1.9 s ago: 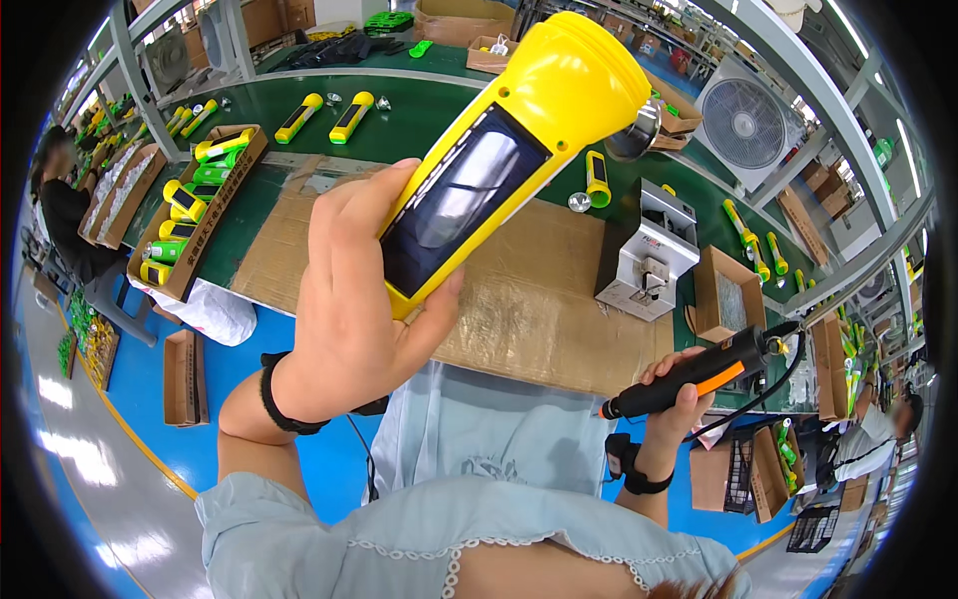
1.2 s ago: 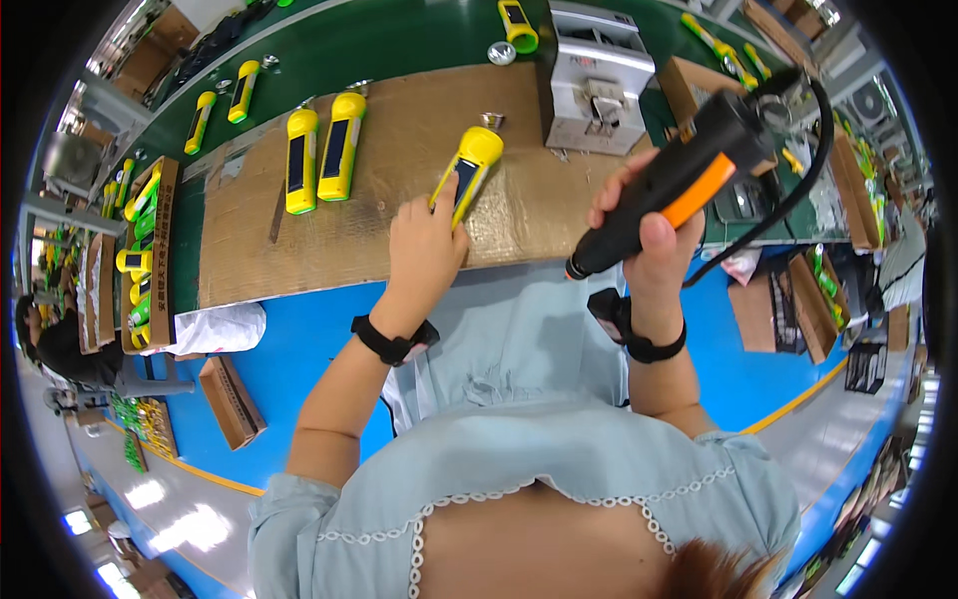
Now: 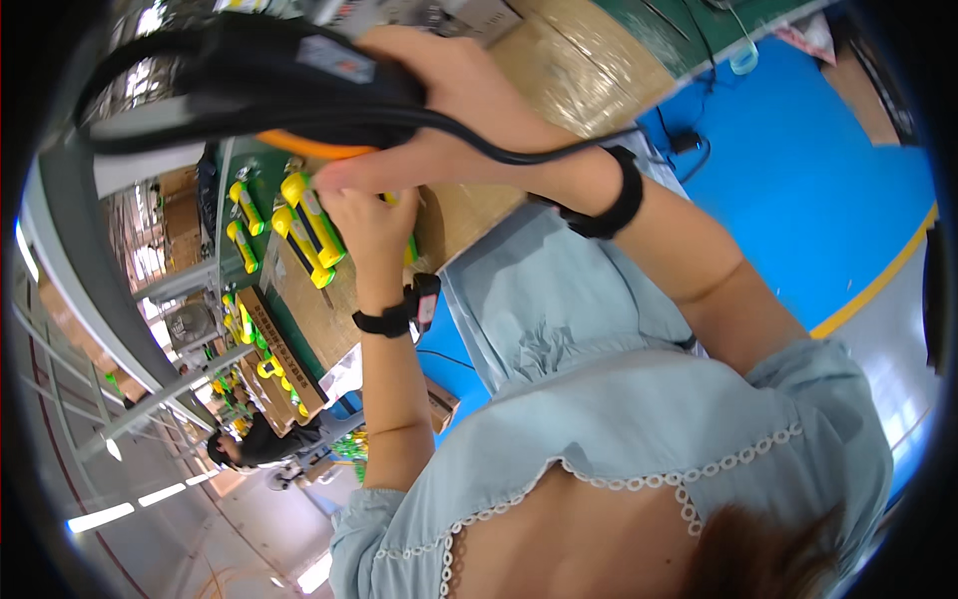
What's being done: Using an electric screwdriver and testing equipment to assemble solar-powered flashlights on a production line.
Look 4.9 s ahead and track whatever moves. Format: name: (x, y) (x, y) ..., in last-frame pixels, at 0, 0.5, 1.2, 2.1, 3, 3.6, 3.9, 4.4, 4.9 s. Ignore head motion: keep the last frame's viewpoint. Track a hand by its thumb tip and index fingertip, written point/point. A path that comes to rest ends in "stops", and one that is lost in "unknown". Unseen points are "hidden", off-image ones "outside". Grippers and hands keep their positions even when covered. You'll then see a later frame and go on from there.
black and orange electric screwdriver: (299, 87) (489, 65) outside outside (334, 122) (358, 104) (372, 101) outside (310, 10)
yellow solar flashlight: (401, 228) (284, 355) hidden hidden hidden hidden hidden hidden hidden
yellow solar flashlight: (313, 219) (313, 219) (313, 219) (311, 215) (446, 200) stops
left hand: (399, 184)/(371, 169) (285, 345)/(281, 365) (329, 303)/(323, 299) (357, 222)/(328, 210) (500, 178)/(453, 163) (499, 172)/(454, 162) (500, 170)/(458, 145) (509, 172)/(461, 146) (508, 175)/(460, 147)
right hand: (344, 193)/(350, 80) (465, 116)/(469, 30) outside outside (318, 177)/(322, 77) (341, 165)/(359, 97) (351, 149)/(350, 87) outside (241, 20)/(284, 1)

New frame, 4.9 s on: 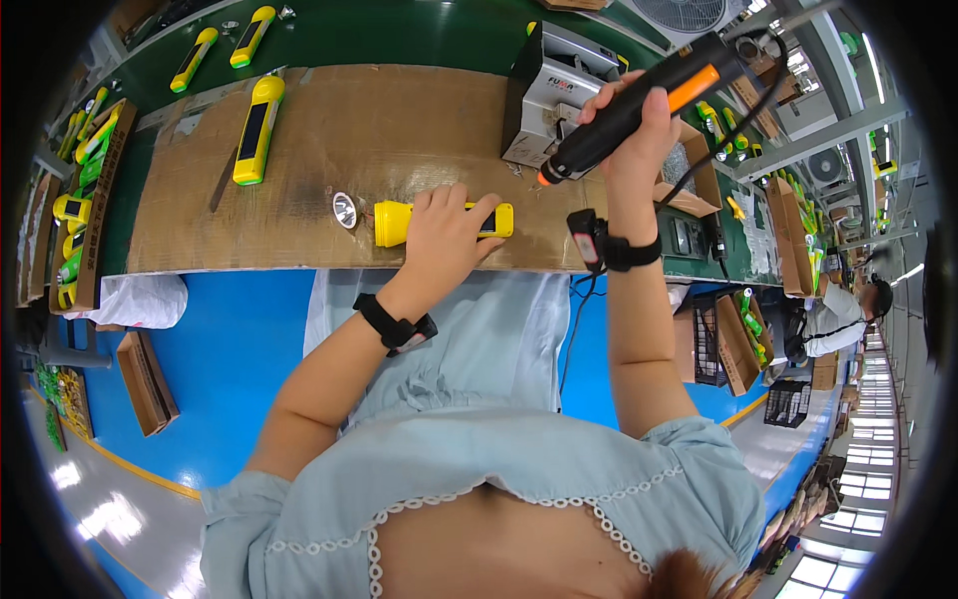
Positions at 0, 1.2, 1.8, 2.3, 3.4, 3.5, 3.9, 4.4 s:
black and orange electric screwdriver: (639, 111) (584, 124) (655, 74) (589, 135) (516, 123) (511, 120) (565, 150) (673, 84)
yellow solar flashlight: (443, 222) (443, 212) (441, 218) (450, 210) (434, 213) (436, 212) (458, 223) (487, 217)
left hand: (498, 241)/(498, 199) (496, 232)/(494, 196) (435, 234)/(426, 187) (439, 229)/(428, 193) (441, 229)/(428, 188) (439, 228)/(427, 187) (444, 245)/(437, 196) (419, 247)/(436, 201)
right hand: (655, 87)/(624, 76) (569, 117)/(562, 112) (648, 49)/(649, 58) (613, 136)/(560, 107) (469, 134)/(482, 114) (461, 126)/(482, 105) (541, 175)/(532, 130) (650, 65)/(662, 68)

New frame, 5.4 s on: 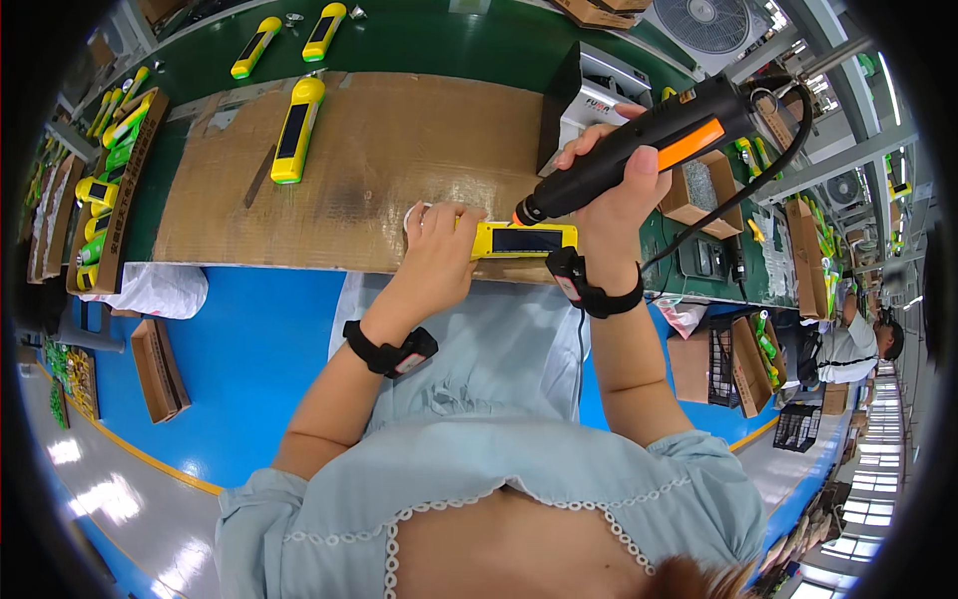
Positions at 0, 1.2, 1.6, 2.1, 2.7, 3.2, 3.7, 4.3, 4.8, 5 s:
black and orange electric screwdriver: (636, 151) (570, 132) (666, 137) (634, 122) (627, 115) (618, 106) (721, 130) (710, 137) (684, 114) (679, 179)
yellow solar flashlight: (506, 240) (495, 227) (491, 220) (521, 27) stops
yellow solar flashlight: (323, 31) (323, 31) (323, 31) (323, 31) (353, 24) (350, 33) (374, 237) (462, 227) (472, 228) (471, 222)
left hand: (468, 259)/(481, 214) (471, 258)/(477, 210) (464, 266)/(453, 224) (448, 87)/(416, 67) (361, 58)/(331, 45) (371, 43)/(364, 48) (371, 191)/(340, 173) (414, 172)/(396, 173) (501, 256)/(500, 218) (507, 245)/(503, 206)
right hand: (650, 143)/(614, 113) (537, 142)/(535, 132) (708, 167)/(648, 105) (641, 148)/(605, 106) (605, 139)/(592, 100) (591, 126)/(589, 91) (709, 116)/(704, 105) (706, 116)/(694, 108) (684, 95)/(672, 96) (699, 180)/(664, 145)

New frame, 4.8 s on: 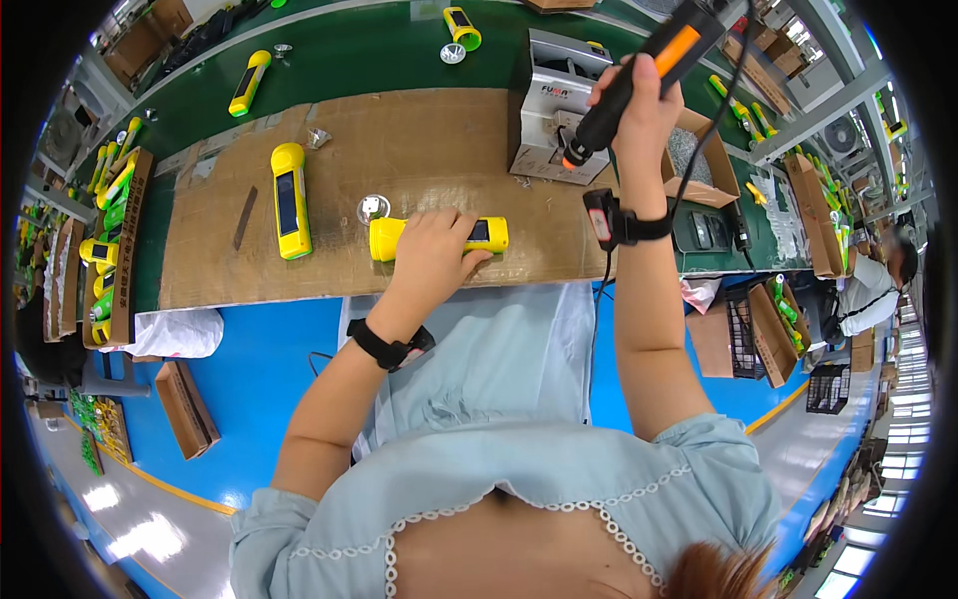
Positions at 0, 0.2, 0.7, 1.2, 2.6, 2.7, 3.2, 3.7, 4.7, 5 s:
black and orange electric screwdriver: (644, 79) (643, 151) (593, 169) (594, 159) (613, 129) (603, 129) (578, 129) (672, 101) (642, 114) (617, 146)
yellow solar flashlight: (439, 237) (439, 231) (438, 232) (444, 232) (448, 238) (447, 237) (448, 231) (456, 232) (495, 226) (490, 223)
left hand: (483, 258)/(476, 220) (488, 247)/(477, 207) (492, 247)/(476, 209) (498, 248)/(480, 211) (497, 251)/(486, 211) (497, 251)/(485, 211) (507, 253)/(484, 211) (509, 256)/(493, 214) (463, 251)/(456, 215) (478, 250)/(470, 212)
right hand: (637, 59)/(628, 63) (663, 148)/(624, 116) (582, 184)/(567, 146) (580, 177)/(572, 139) (619, 143)/(582, 112) (603, 142)/(571, 115) (574, 151)/(545, 122) (688, 113)/(644, 79) (649, 121)/(599, 79) (592, 181)/(567, 114)

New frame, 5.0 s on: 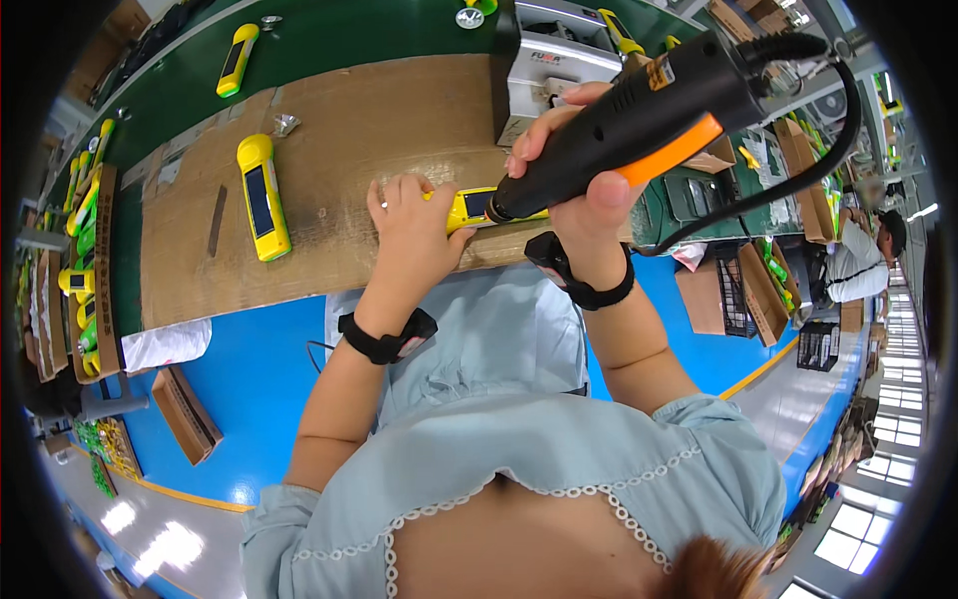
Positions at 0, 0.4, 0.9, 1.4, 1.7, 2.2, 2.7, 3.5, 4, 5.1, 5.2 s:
black and orange electric screwdriver: (629, 132) (572, 126) (546, 128) (670, 89) (659, 21) (636, 67) (549, 89) (526, 96) (657, 116) (634, 143) (634, 124)
yellow solar flashlight: (479, 207) (458, 208) (453, 213) (477, 215) (478, 216) (476, 217) (469, 217) (466, 216) (486, 219) (424, 68) (433, 20)
left hand: (466, 231)/(454, 192) (466, 227)/(455, 192) (468, 227)/(454, 193) (458, 234)/(452, 191) (449, 239)/(450, 193) (451, 238)/(450, 194) (447, 235)/(451, 192) (445, 233)/(449, 188) (444, 238)/(450, 194) (410, 114)/(376, 112) (415, 63)/(371, 63)
right hand: (604, 177)/(565, 90) (537, 169)/(524, 101) (513, 173)/(505, 125) (700, 91)/(651, 39) outside/(653, 3) (656, 46)/(617, 40) (545, 106)/(509, 67) (539, 117)/(490, 81) (684, 154)/(616, 78) (624, 172)/(612, 128) (614, 152)/(609, 112)

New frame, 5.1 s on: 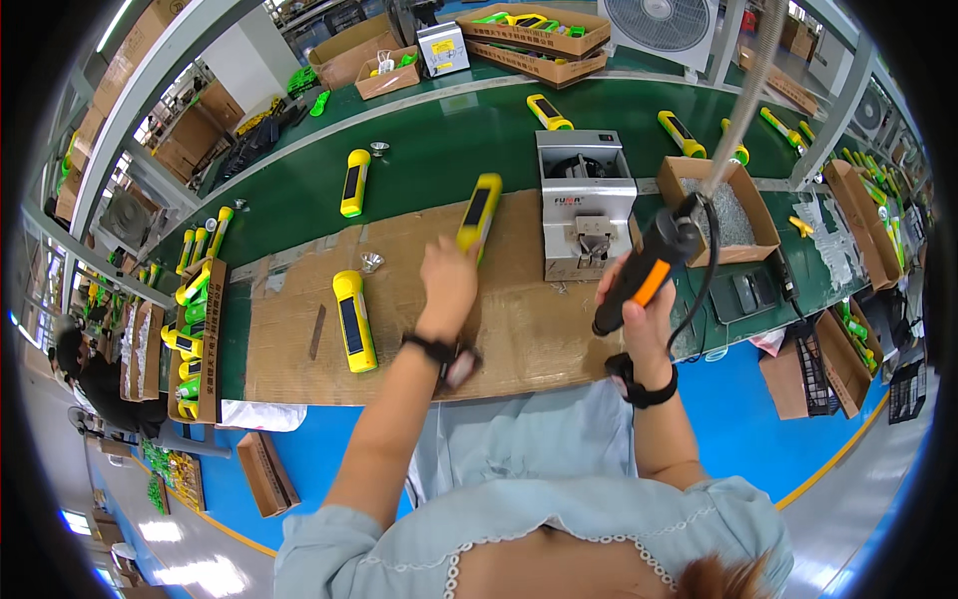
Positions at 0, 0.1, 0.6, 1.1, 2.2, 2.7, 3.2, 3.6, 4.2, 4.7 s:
black and orange electric screwdriver: (644, 273) (642, 254) (702, 189) (637, 190) (649, 271) (698, 229) (644, 159) (681, 202) (643, 198) (639, 168)
yellow solar flashlight: (353, 320) (353, 320) (375, 341) (511, 328) (524, 329) (536, 326) (522, 339) stops
yellow solar flashlight: (477, 219) (483, 170) (502, 141) stops
left hand: (480, 250)/(452, 248) (480, 202)/(445, 203) (402, 344)/(375, 321) (540, 338)/(523, 307) (571, 338)/(551, 311) (570, 332)/(555, 308) (578, 348)/(572, 316) stops
right hand: (627, 304)/(630, 259) (618, 288)/(625, 244) (683, 201)/(678, 172) (620, 190)/(617, 178) (650, 281)/(637, 240) (709, 219)/(683, 178) (639, 143)/(627, 141) (676, 210)/(656, 169) (636, 189)/(624, 178) (627, 154)/(625, 158)

